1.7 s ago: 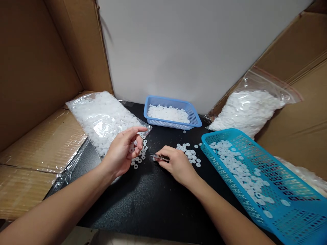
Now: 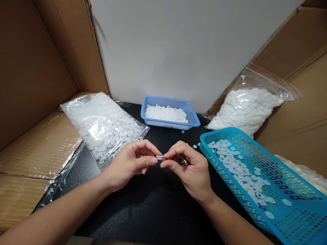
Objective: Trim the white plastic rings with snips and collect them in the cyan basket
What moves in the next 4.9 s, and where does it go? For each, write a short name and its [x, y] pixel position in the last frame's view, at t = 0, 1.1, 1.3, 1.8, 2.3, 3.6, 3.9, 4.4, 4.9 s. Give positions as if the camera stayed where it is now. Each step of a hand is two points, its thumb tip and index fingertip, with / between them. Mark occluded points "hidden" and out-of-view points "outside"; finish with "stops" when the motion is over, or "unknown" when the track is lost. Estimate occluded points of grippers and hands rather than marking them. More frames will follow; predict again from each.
metal thread snips: [181, 159] [164, 151] [163, 151] [163, 152] [163, 154] [178, 148] [165, 153] [163, 157] [168, 159]
white plastic ring: [159, 157] [154, 149] [154, 148] [156, 151] [156, 153] [156, 156] [154, 154] [155, 154] [155, 157]
left hand: [164, 160]/[160, 159] [158, 148]/[159, 145] [158, 148]/[159, 145] [160, 153]/[160, 150] [160, 155]/[162, 154] [159, 160]/[163, 155] [159, 157]/[162, 152] [160, 157]/[162, 154] [161, 159]/[161, 157]
right hand: [159, 159]/[166, 161] [168, 156]/[163, 136] [168, 156]/[159, 140] [168, 155]/[159, 143] [169, 156]/[160, 145] [178, 147]/[168, 133] [172, 155]/[161, 142] [169, 157]/[158, 147] [171, 159]/[157, 150]

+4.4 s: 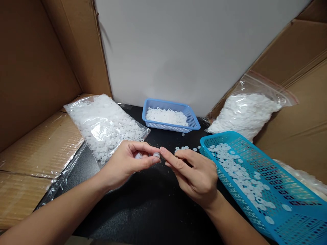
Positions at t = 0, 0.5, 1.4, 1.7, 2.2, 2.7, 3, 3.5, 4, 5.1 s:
metal thread snips: [165, 158] [169, 161] [166, 162] [180, 149] [162, 152] [163, 152] [163, 154] [164, 157] [183, 153] [144, 130]
white plastic ring: [156, 155] [157, 158] [156, 155] [153, 150] [153, 148] [156, 150] [156, 152] [157, 154] [169, 147] hidden
left hand: [162, 158]/[163, 155] [163, 160]/[163, 159] [160, 151]/[163, 148] [157, 144]/[158, 148] [159, 146]/[159, 148] [162, 150]/[159, 151] [162, 151]/[160, 153] [164, 154]/[160, 155] [152, 149]/[154, 150] [125, 121]/[129, 128]
right hand: [170, 159]/[159, 148] [172, 160]/[159, 151] [177, 154]/[158, 141] [172, 144]/[169, 139] [168, 156]/[161, 142] [167, 157]/[161, 143] [168, 157]/[160, 146] [169, 157]/[159, 148] [170, 153]/[174, 157] [139, 132]/[142, 128]

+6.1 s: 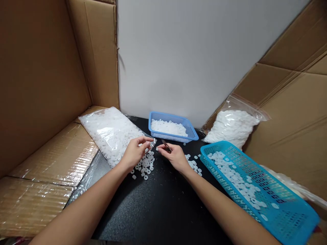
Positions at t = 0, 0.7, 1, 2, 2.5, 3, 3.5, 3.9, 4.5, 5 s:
metal thread snips: [167, 146] [184, 150] [183, 150] [175, 152] [174, 154] [175, 156] [185, 151] [183, 157] [185, 148] [174, 152]
left hand: [154, 142]/[155, 141] [171, 155]/[174, 152] [171, 156]/[175, 153] [173, 152]/[169, 153] [172, 154]/[169, 156] [173, 155]/[169, 158] [174, 158]/[172, 155] [172, 159]/[173, 157] [172, 150]/[170, 151] [172, 150]/[171, 147]
right hand: [156, 148]/[157, 150] [174, 153]/[171, 158] [172, 154]/[168, 158] [179, 157]/[176, 141] [178, 158]/[174, 142] [178, 158]/[170, 147] [184, 149]/[177, 142] [171, 155]/[176, 161] [183, 151]/[177, 138] [178, 156]/[171, 144]

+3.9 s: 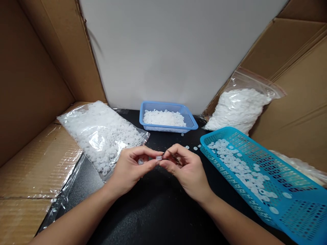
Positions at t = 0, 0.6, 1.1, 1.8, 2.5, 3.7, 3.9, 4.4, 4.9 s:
metal thread snips: [174, 158] [174, 147] [161, 153] [162, 156] [163, 157] [172, 152] [173, 152] [175, 150] [158, 163]
white plastic ring: [159, 158] [154, 154] [154, 152] [155, 155] [156, 156] [161, 157] [160, 158] [157, 155] hidden
left hand: [161, 161]/[162, 157] [158, 151]/[157, 151] [158, 152]/[158, 147] [159, 155]/[160, 152] [160, 156]/[160, 153] [159, 156]/[167, 153] [160, 157]/[163, 157] [160, 154]/[158, 156] [141, 131]/[140, 132]
right hand: [158, 159]/[166, 162] [172, 151]/[164, 135] [167, 156]/[157, 144] [169, 156]/[156, 144] [170, 156]/[156, 148] [161, 153]/[160, 162] [162, 153]/[164, 167] [164, 150]/[161, 162] [152, 161]/[147, 159]

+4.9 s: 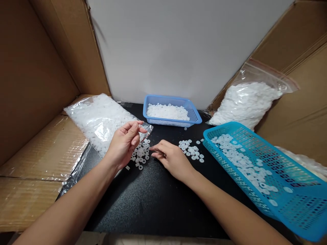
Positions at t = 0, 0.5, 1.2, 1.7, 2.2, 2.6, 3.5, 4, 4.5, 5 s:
metal thread snips: [159, 153] [157, 156] [161, 145] [160, 146] [159, 147] [159, 147] [172, 145] [178, 147] [179, 151] [178, 152]
white plastic ring: hidden [149, 139] [150, 143] [152, 145] [152, 145] [153, 146] hidden hidden hidden hidden
left hand: [144, 121]/[143, 122] [156, 143]/[154, 136] [161, 149]/[154, 143] [163, 151]/[152, 147] [163, 150]/[154, 147] [165, 152]/[155, 147] [141, 127]/[146, 134] [164, 143]/[159, 155] [165, 142]/[163, 160] [165, 143]/[164, 157]
right hand: [154, 152]/[149, 150] [150, 158]/[151, 160] [164, 149]/[160, 127] [164, 148]/[157, 134] [165, 148]/[155, 133] [166, 148]/[157, 137] [154, 149]/[155, 149] [159, 147]/[157, 146] [159, 148]/[159, 147] [160, 148]/[160, 146]

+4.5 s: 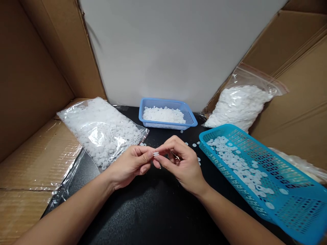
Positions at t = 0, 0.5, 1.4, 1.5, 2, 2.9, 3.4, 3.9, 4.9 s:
metal thread snips: [175, 157] [174, 158] [174, 157] [175, 157] [157, 160] [173, 153] [174, 156] [175, 158] [175, 159]
left hand: [161, 149]/[159, 167] [160, 149]/[160, 163] [161, 151]/[159, 165] [159, 150]/[160, 166] [126, 131]/[132, 135] [159, 147]/[154, 156] [159, 149]/[155, 163] [158, 149]/[158, 162] [161, 152]/[156, 163]
right hand: [155, 154]/[155, 153] [156, 154]/[156, 152] [154, 156]/[155, 152] [154, 157]/[157, 154] [150, 159]/[145, 159] [156, 152]/[152, 150] [155, 156]/[154, 153] [154, 157]/[155, 154] [154, 158]/[154, 151]

